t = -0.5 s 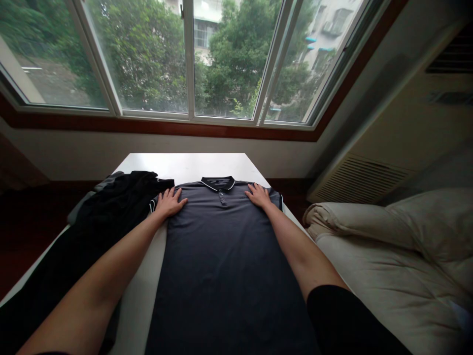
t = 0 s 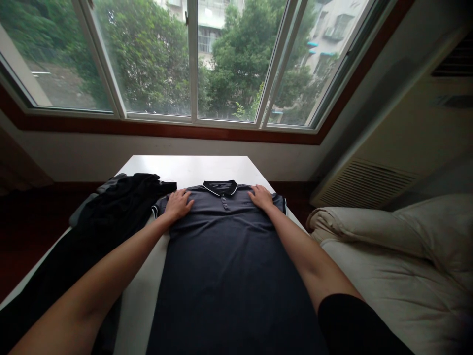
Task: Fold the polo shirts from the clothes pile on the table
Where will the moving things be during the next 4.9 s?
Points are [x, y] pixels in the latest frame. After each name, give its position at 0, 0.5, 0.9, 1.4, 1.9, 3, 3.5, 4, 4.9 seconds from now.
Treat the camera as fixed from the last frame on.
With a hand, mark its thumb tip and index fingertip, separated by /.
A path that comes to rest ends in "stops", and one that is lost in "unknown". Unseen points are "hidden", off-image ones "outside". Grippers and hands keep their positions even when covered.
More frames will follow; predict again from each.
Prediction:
dark gray polo shirt: [225, 254] [223, 244] [225, 246] [226, 248] [227, 249] [222, 249] [224, 250] [226, 254] [226, 263]
left hand: [194, 199]/[191, 192] [202, 193]/[198, 185] [221, 214]/[224, 203] outside outside outside outside outside [164, 208]/[152, 201]
right hand: [248, 193]/[250, 188] [239, 189]/[241, 183] [270, 191]/[276, 187] [273, 192]/[275, 191] [259, 189]/[258, 190] [238, 195]/[243, 187] [245, 199]/[246, 192] [248, 204]/[249, 195] [218, 214]/[218, 202]

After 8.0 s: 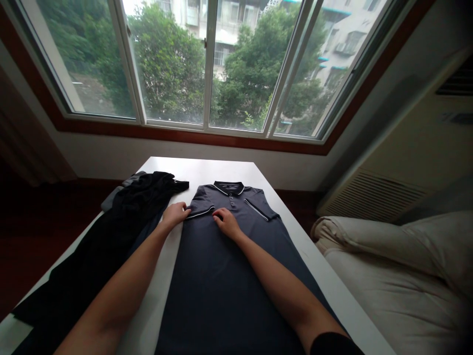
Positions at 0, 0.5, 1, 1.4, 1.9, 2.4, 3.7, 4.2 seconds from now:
left hand: [191, 210]/[186, 210] [193, 197]/[197, 195] [203, 187]/[205, 189] [199, 184]/[198, 184] [197, 196]/[191, 198] [195, 196]/[191, 198] [200, 200]/[205, 198] [203, 200]/[202, 191]

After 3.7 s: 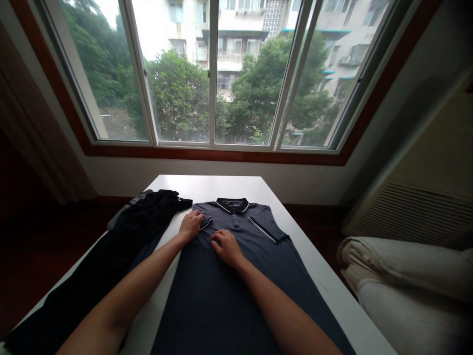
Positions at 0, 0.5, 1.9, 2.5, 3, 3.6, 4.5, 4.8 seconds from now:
dark gray polo shirt: [230, 275] [228, 276] [230, 275] [231, 271] [231, 272] [235, 273] [235, 273] [237, 269]
right hand: [212, 243]/[210, 240] [212, 243]/[211, 241] [254, 214]/[252, 212] [256, 217]/[262, 211] [259, 215]/[262, 209] [273, 239]/[272, 228] [303, 257]/[294, 248] [314, 252]/[305, 249]

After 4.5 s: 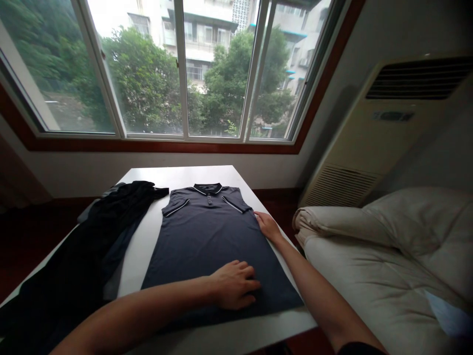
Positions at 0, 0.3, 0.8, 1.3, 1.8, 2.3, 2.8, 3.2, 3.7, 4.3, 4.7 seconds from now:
dark gray polo shirt: [212, 240] [212, 237] [211, 237] [210, 236] [210, 242] [209, 241] [209, 244] [209, 244] [206, 243] [201, 241] [201, 239]
left hand: [256, 306]/[262, 290] [292, 307]/[295, 299] [292, 295]/[292, 295] [295, 308]/[290, 291] [272, 286]/[277, 275] [253, 283]/[250, 273] [244, 278]/[250, 270] [247, 285]/[249, 281] [239, 301]/[241, 295] [205, 297]/[212, 301] [219, 287]/[229, 268]
right hand: [258, 217]/[253, 213] [265, 213]/[261, 213] [265, 213]/[262, 212] [255, 204]/[253, 205] [244, 196]/[246, 196] [232, 192]/[236, 190] [233, 191]/[239, 188] [232, 191]/[236, 190] [225, 178]/[225, 176] [211, 185]/[210, 182] [207, 194]/[207, 190]

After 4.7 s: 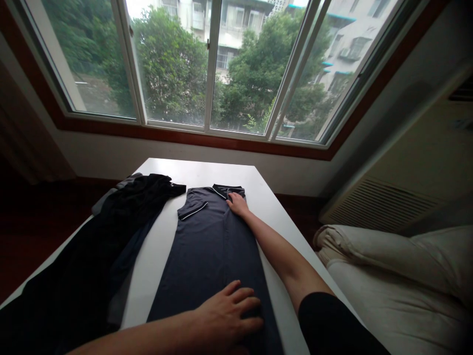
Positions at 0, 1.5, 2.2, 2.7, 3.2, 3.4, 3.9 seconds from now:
dark gray polo shirt: [216, 248] [216, 256] [216, 256] [216, 256] [217, 256] [220, 254] [228, 249]
right hand: [228, 200]/[229, 195] [249, 195]/[246, 194] [248, 193]/[245, 192] [248, 192]/[246, 191] [229, 212]/[231, 203] [229, 207]/[232, 199] [236, 200]/[236, 195]

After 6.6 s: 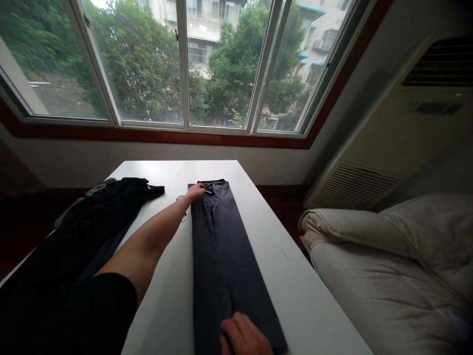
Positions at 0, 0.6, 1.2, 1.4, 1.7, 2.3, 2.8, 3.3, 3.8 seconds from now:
dark gray polo shirt: [221, 242] [220, 242] [221, 242] [222, 244] [219, 247] [219, 247] [218, 247] [216, 249] [217, 252]
left hand: [204, 192]/[206, 190] [208, 206]/[209, 204] [211, 204]/[211, 200] [212, 216]/[211, 206] [209, 232]/[209, 216] [210, 271]/[218, 254] outside outside outside

